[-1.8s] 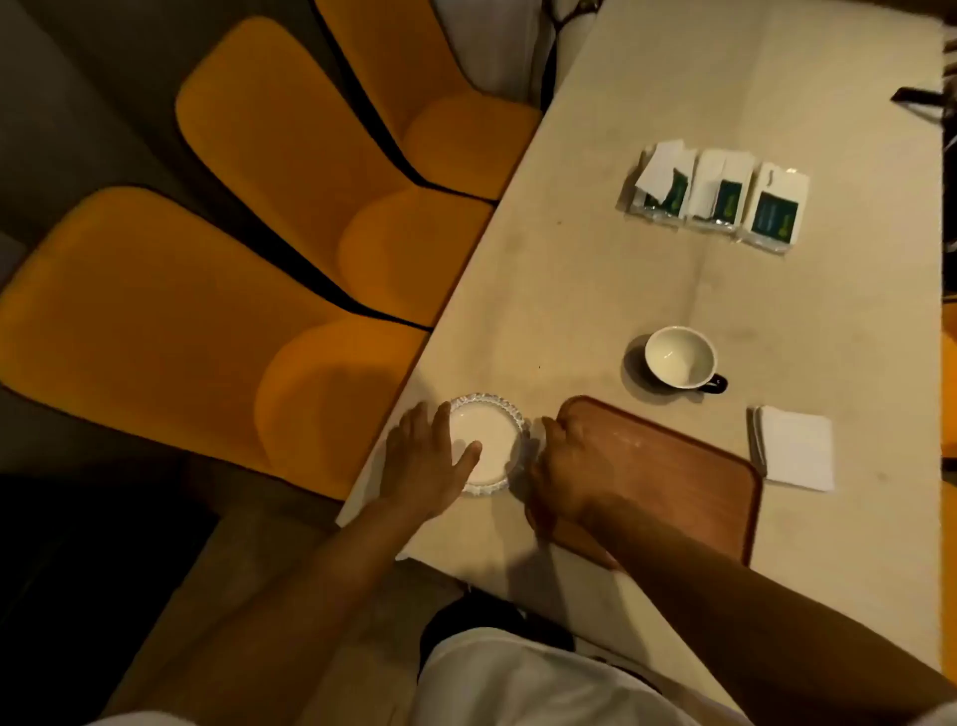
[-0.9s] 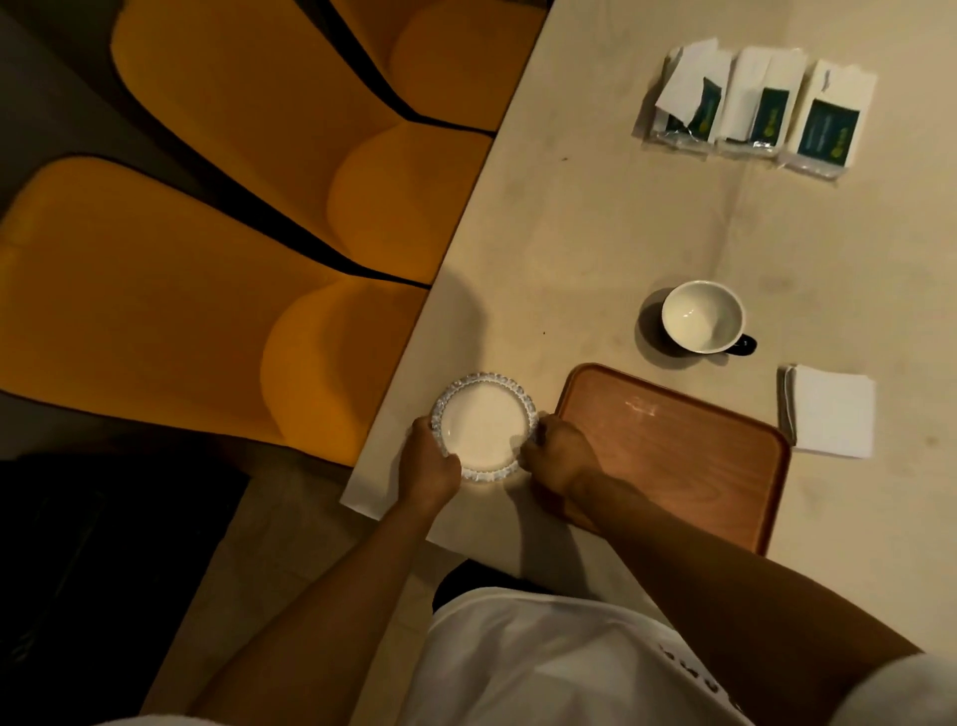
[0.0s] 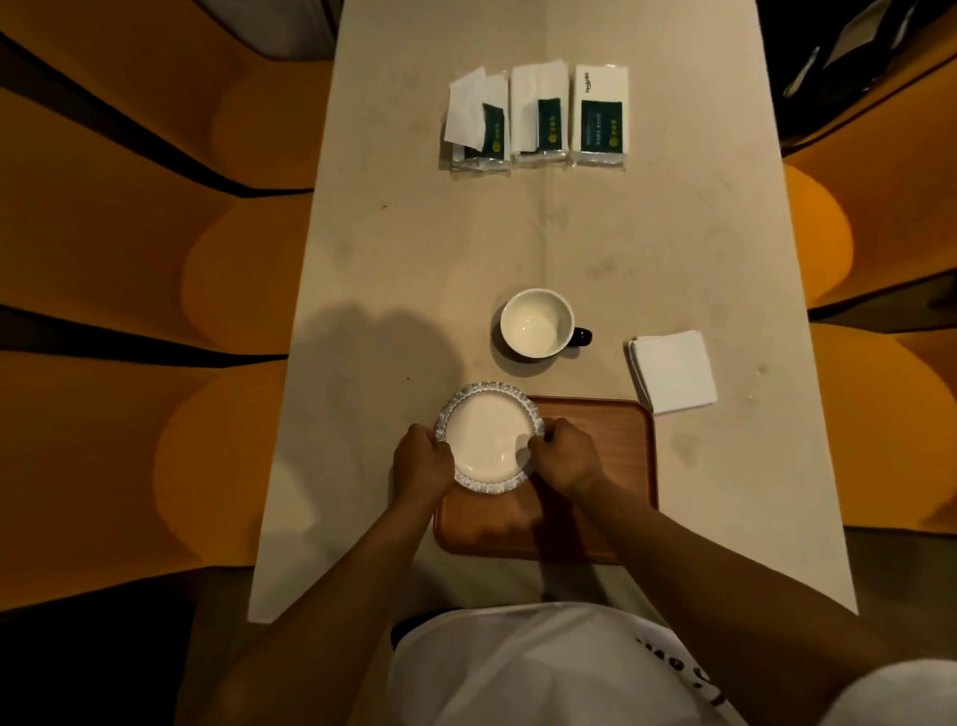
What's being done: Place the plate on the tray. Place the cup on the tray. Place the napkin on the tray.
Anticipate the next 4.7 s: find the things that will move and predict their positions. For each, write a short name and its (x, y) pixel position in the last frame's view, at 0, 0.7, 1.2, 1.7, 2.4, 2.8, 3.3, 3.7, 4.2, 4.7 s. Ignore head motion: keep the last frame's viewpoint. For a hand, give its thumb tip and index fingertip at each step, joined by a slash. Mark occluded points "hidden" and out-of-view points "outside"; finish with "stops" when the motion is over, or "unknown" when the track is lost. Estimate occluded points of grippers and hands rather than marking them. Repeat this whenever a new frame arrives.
cup with white inside and dark handle: (537, 325) (537, 325) (537, 325) (541, 323) (616, 424) (625, 424) (629, 424) (623, 424) stops
left hand: (440, 442)/(438, 443) (437, 446)/(435, 447) (477, 343)/(475, 331) (513, 327)/(526, 305) (578, 424)/(587, 407) (585, 422)/(588, 407) (588, 422)/(593, 407) (583, 424)/(586, 408) (586, 393)/(584, 384) (640, 361)/(641, 341)
right hand: (533, 437)/(536, 436) (532, 441)/(534, 442) (574, 333)/(586, 312) (567, 329)/(562, 308) (652, 425)/(644, 395) (659, 426)/(645, 394) (661, 429)/(648, 396) (653, 427)/(641, 396) (678, 417)/(674, 385) (704, 371)/(710, 374)

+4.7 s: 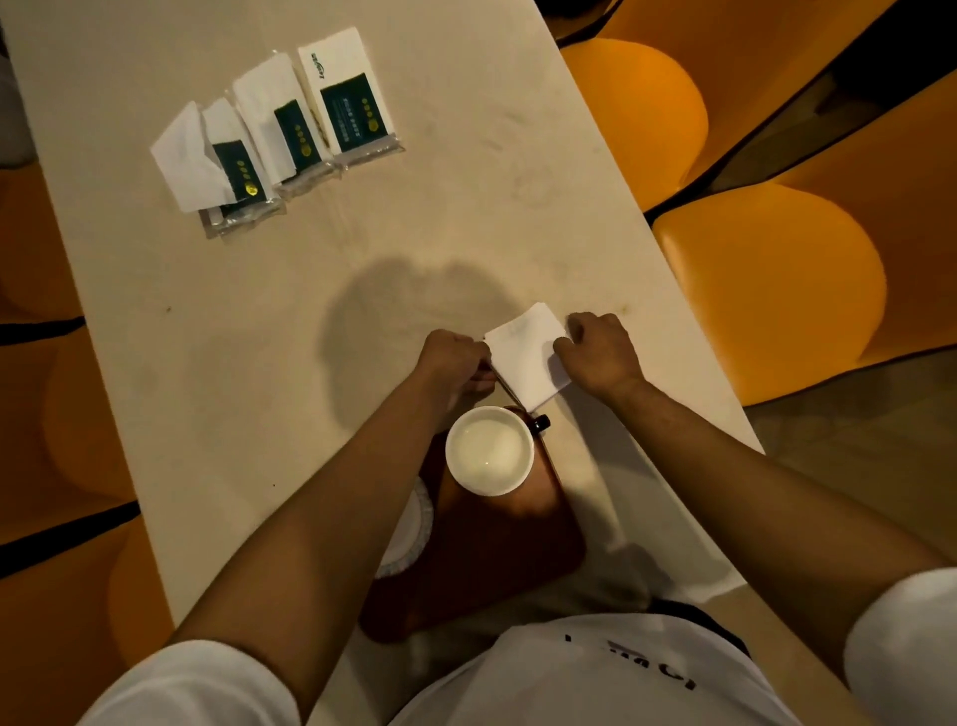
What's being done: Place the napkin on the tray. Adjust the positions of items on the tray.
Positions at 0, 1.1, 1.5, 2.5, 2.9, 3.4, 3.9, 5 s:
folded white napkin: (531, 356) (506, 473) (512, 560) (525, 531) stops
left hand: (487, 369)/(481, 347) (457, 489)/(462, 460) (472, 578)/(470, 545) (481, 539)/(465, 509) (493, 564)/(495, 541) (494, 571)/(500, 549) (498, 582)/(499, 545) (370, 586)/(367, 564)
right hand: (560, 345)/(571, 342) (537, 470)/(532, 465) (544, 561)/(538, 548) (561, 533)/(556, 505) (564, 553)/(559, 527) (569, 570)/(562, 523) (566, 583)/(556, 540) (444, 554)/(438, 543)

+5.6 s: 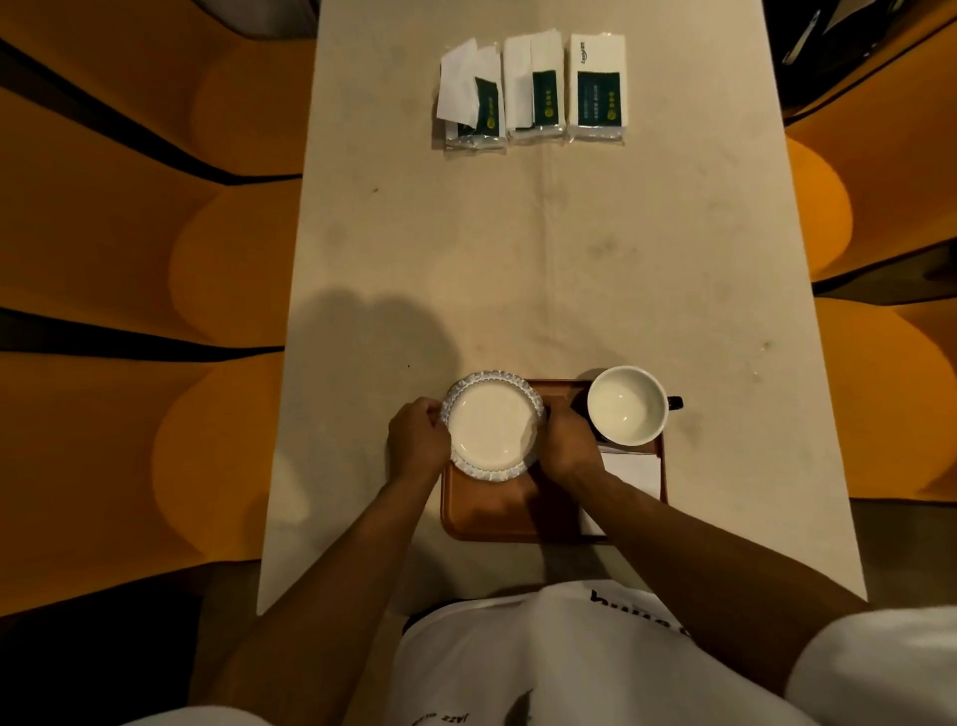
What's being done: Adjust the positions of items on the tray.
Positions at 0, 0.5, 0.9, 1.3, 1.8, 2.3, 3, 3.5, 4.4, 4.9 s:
white plate with patterned rim: (493, 425) (490, 429) (491, 445) (491, 469) (490, 491) stops
cup with white inside and dark handle: (627, 406) (627, 406) (627, 406) (627, 406) (627, 406) (627, 406) (627, 406) (627, 407) (566, 404) (553, 405)
left hand: (439, 421)/(440, 410) (434, 425)/(443, 416) (432, 443)/(441, 431) (431, 466)/(439, 454) (429, 490)/(440, 480) (427, 501)/(438, 490) (487, 448)/(490, 449) (588, 404)/(584, 384) (527, 415)/(525, 388) (515, 416)/(514, 391)
right hand: (541, 421)/(541, 421) (545, 424)/(538, 413) (542, 441)/(534, 435) (541, 474)/(536, 454) (540, 493)/(542, 475) (537, 501)/(539, 485) (614, 476)/(605, 490) (671, 426)/(691, 392) (595, 429)/(597, 385) (580, 427)/(581, 383)

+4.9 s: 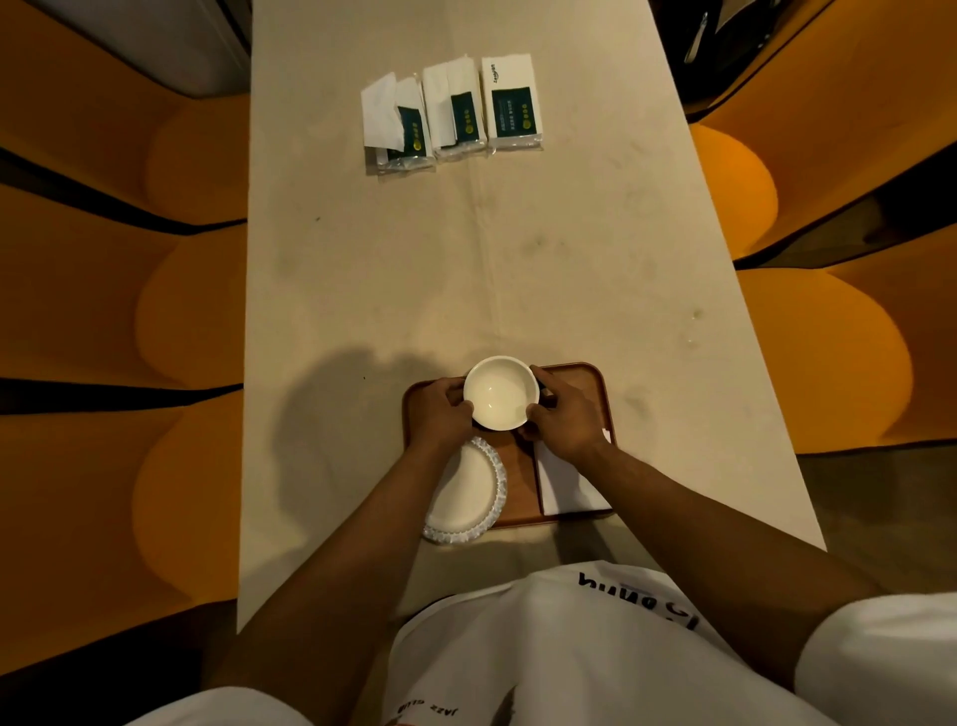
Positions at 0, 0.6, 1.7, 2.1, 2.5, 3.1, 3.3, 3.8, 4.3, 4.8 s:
folded white napkin: (571, 475) (571, 475) (574, 470) (569, 465) (573, 466) (566, 465) (565, 462) stops
left hand: (467, 409)/(465, 386) (468, 407)/(466, 385) (553, 478)/(545, 464) (549, 478)/(541, 477) (551, 466)/(550, 444) (572, 501)/(553, 445) (557, 496)/(548, 452) (576, 494)/(569, 449) (575, 497)/(568, 442) (574, 502)/(565, 436)
right hand: (528, 410)/(525, 370) (530, 407)/(538, 365) (609, 479)/(606, 474) (600, 461)/(599, 466) (600, 465)/(600, 445) (587, 483)/(594, 448) (589, 476)/(592, 442) (587, 490)/(580, 441) stops

